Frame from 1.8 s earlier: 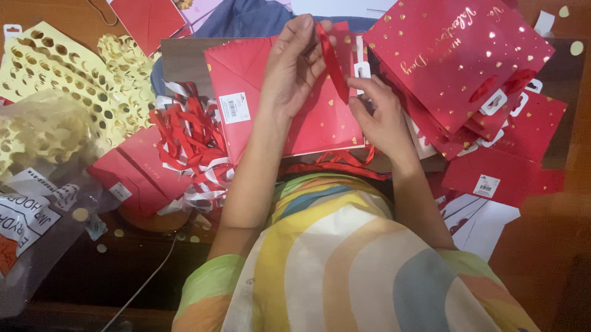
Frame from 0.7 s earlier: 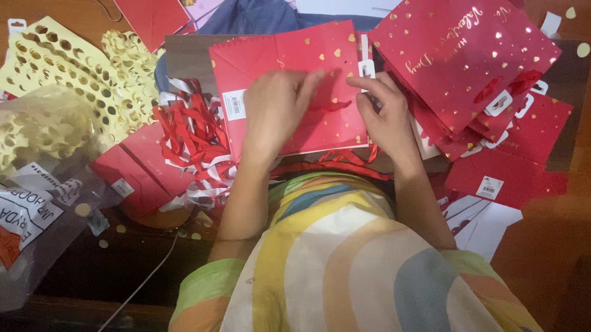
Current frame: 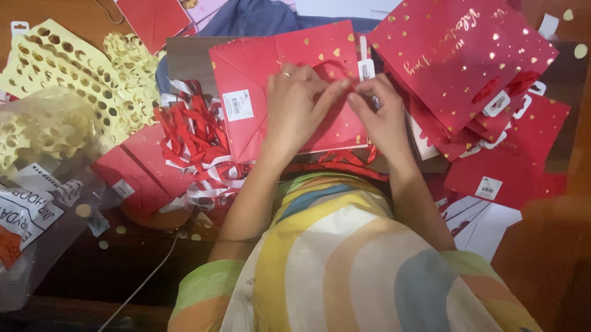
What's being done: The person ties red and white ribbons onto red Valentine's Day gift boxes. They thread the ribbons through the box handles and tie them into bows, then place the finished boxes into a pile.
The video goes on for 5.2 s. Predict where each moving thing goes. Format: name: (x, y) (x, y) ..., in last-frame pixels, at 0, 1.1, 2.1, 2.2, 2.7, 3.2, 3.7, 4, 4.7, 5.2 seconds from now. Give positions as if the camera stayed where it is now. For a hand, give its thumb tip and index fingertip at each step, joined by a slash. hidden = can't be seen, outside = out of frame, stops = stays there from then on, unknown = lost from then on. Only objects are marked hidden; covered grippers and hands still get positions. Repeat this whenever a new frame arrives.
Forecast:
red Valentine's gift bag: (286, 90) (285, 92) (281, 93) (281, 93) (283, 92) (283, 92) (286, 92) (286, 91) (301, 82) (301, 69)
red ribbon: (331, 65) (322, 101) (321, 107) (320, 106) (322, 92) (337, 86) (353, 67) (334, 88) (341, 101) (345, 96)
left hand: (347, 86)/(332, 92) (330, 63)/(333, 86) (332, 68)/(334, 86) (331, 71)/(334, 90) (330, 52)/(340, 85) (333, 62)/(327, 69) (361, 105)/(341, 78) (344, 100)/(332, 60) (341, 146)/(360, 95) (323, 114)/(335, 81)
right hand: (351, 99)/(358, 95) (360, 86)/(366, 55) (354, 87)/(348, 65) (360, 79)/(344, 65) (352, 71)/(349, 59) (380, 39)/(378, 36) (393, 36)/(393, 35) (394, 52)/(401, 52) (345, 130)/(347, 111) (356, 135)/(358, 125)

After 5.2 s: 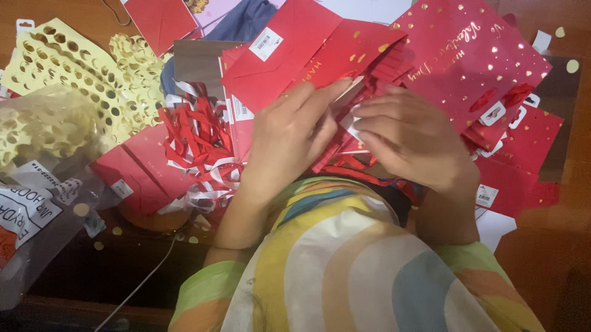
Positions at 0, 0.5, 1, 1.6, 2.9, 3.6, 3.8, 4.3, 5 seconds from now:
red Valentine's gift bag: (309, 69) (309, 69) (319, 72) (296, 83) stops
red ribbon: hidden hidden hidden hidden (382, 98) (373, 105) (388, 114) (369, 108) (351, 108)
left hand: (329, 113)/(342, 81) (323, 116)/(336, 77) (377, 161)/(379, 141) (362, 91)/(352, 62) (358, 99)/(354, 72) (361, 84)/(367, 74) (353, 84)/(348, 75) (343, 99)/(342, 79) (339, 107)/(345, 86)
right hand: (360, 134)/(363, 125) (379, 126)/(385, 73) (381, 111)/(381, 81) (361, 105)/(354, 95) (392, 92)/(398, 88) (367, 91)/(366, 82) (386, 81)/(386, 76) (367, 95)/(371, 92) (356, 107)/(358, 101)

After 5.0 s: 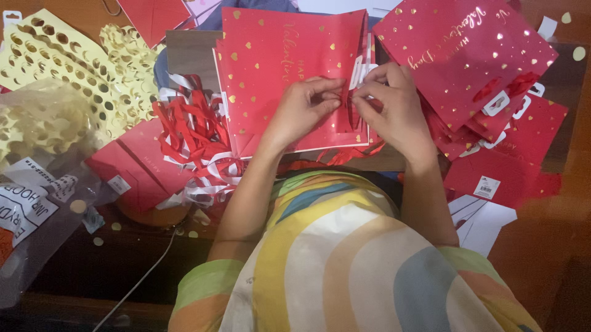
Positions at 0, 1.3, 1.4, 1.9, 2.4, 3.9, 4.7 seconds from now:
red ribbon: (352, 103) (348, 61) (344, 56) (336, 84) (333, 92) (347, 68) (335, 80)
left hand: (339, 102)/(345, 81) (332, 37)/(326, 35) (327, 26)/(323, 26) (347, 41)/(353, 33) (340, 49)/(334, 30) (334, 40)/(336, 37) (348, 81)/(342, 46)
right hand: (357, 102)/(359, 96) (348, 115)/(359, 75) (349, 117)/(360, 78) (358, 101)/(356, 87) (360, 89)/(366, 50) (400, 39)/(397, 31) (393, 53)/(392, 51)

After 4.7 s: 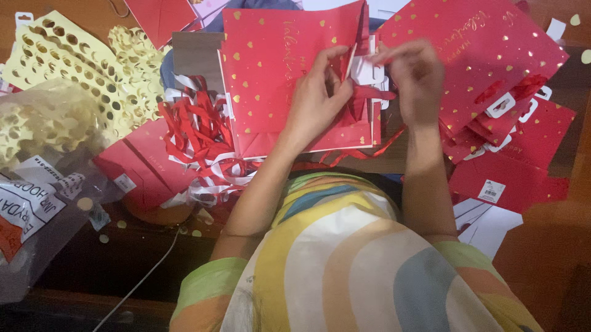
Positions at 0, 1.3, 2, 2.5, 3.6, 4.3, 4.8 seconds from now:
red Valentine's gift bag: (295, 72) (296, 53) (325, 67) (486, 66) (473, 60) stops
red Valentine's gift bag: (263, 145) (263, 145) (263, 145) (300, 94) (290, 85) stops
red ribbon: (334, 81) hidden (384, 66) hidden (515, 100) stops
red ribbon: hidden hidden hidden hidden (381, 113) (353, 105) (340, 75)
left hand: (348, 82)/(342, 47) (310, 94)/(320, 46) (387, 128)/(384, 118) (376, 100)/(370, 51) (333, 86)/(338, 71) (333, 91)/(340, 77) (340, 86)/(337, 83)
right hand: (393, 54)/(392, 52) (380, 100)/(395, 54) (395, 84)/(404, 57) (563, 111)/outside (375, 89)/(385, 73) (353, 94)/(355, 90) (353, 90)/(364, 91)

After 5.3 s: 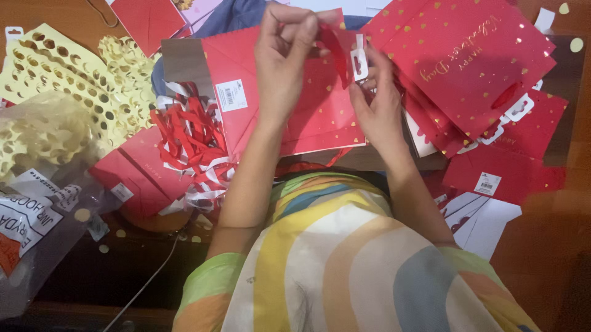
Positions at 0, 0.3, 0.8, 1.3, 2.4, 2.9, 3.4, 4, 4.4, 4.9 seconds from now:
red Valentine's gift bag: (282, 90) (282, 89) (281, 88) (281, 88) (281, 88) (281, 89) (282, 88) (283, 84) (292, 69) (295, 57)
red ribbon: (334, 51) (326, 47) (323, 50) (318, 88) (320, 94) (330, 73) (345, 63) (320, 83) (314, 74) (302, 55)
left hand: (311, 21)/(308, 19) (289, 7)/(291, 9) (292, 11)/(295, 9) (328, 40)/(333, 38) (334, 52)/(329, 53) (320, 39)/(330, 38) (343, 63)/(334, 53) (334, 84)/(331, 51) (333, 99)/(343, 66) (285, 86)/(293, 59)
right hand: (352, 86)/(369, 49) (355, 88)/(352, 69) (355, 91)/(348, 83) (358, 84)/(369, 47) (342, 61)/(341, 47) (367, 39)/(366, 38) (396, 30)/(390, 27) (361, 71)/(361, 68) (342, 125)/(331, 120) (343, 140)/(338, 117)

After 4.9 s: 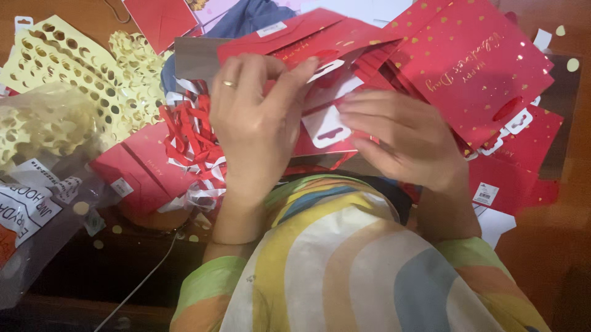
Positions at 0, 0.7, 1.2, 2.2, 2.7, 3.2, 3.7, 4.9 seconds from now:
red Valentine's gift bag: (309, 60) (317, 23) (328, 45) (308, 45) (309, 47) (310, 50) (312, 52) (302, 70)
red ribbon: (344, 160) (344, 160) (344, 160) (373, 154) (356, 106) (348, 101) (351, 84) (338, 64)
left hand: (299, 87)/(311, 61) (370, 117)/(362, 98) (382, 103)/(361, 62) (336, 74)/(337, 74) (338, 76)/(339, 76) (338, 79)/(344, 71) (343, 86)/(344, 81) (357, 43)/(348, 37)
right hand: (353, 141)/(350, 118) (403, 70)/(409, 59) (362, 115)/(383, 85) (385, 122)/(389, 119) (354, 88)/(356, 80) (354, 86)/(368, 68) (366, 81)/(378, 65) (360, 86)/(362, 83)

